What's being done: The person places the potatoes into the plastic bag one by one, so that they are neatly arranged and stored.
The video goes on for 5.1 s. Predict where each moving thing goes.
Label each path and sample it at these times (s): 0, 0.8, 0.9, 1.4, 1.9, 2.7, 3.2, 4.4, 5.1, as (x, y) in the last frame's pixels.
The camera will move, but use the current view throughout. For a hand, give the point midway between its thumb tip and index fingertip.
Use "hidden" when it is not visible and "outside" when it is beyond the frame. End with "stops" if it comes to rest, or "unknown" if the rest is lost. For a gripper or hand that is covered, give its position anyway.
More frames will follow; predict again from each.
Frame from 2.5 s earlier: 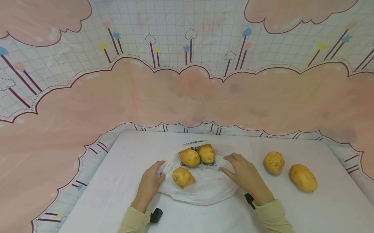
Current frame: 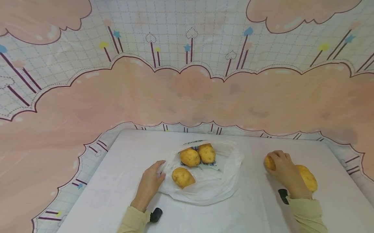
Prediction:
round yellow potato: (273, 162) (272, 162) (271, 161) (262, 157) (252, 156) (237, 155) (226, 155) (208, 166) (206, 174)
right hand: (263, 162) (264, 161) (262, 160) (252, 155) (244, 153) (230, 151) (219, 151) (201, 160) (197, 169)

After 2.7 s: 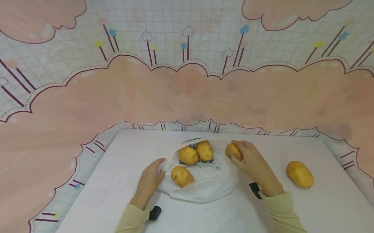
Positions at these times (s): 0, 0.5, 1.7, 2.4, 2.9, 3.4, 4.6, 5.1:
round yellow potato: (234, 152) (224, 152) (207, 164) (204, 172) (203, 172) (205, 170) (214, 166) (214, 166)
right hand: (228, 148) (217, 148) (199, 158) (196, 167) (195, 168) (197, 164) (220, 156) (236, 155)

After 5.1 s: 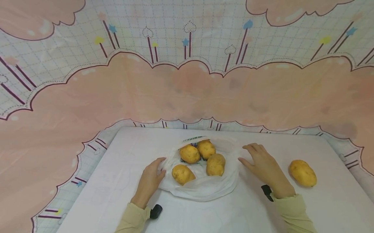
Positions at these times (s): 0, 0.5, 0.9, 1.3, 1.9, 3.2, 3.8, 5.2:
large oval yellow potato: (303, 173) (303, 173) (303, 173) (303, 173) (303, 173) (296, 171) (280, 166) (244, 158)
right hand: (238, 154) (251, 152) (261, 153) (271, 154) (282, 160) (286, 162) (269, 157) (236, 151)

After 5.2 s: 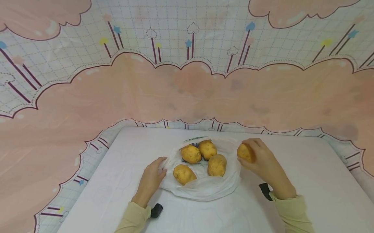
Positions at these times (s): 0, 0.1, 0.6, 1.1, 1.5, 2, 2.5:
large oval yellow potato: (247, 154) (244, 154) (231, 153) (219, 155) (210, 157) (204, 161) (200, 164)
right hand: (237, 151) (234, 151) (222, 150) (211, 152) (201, 155) (195, 158) (192, 162)

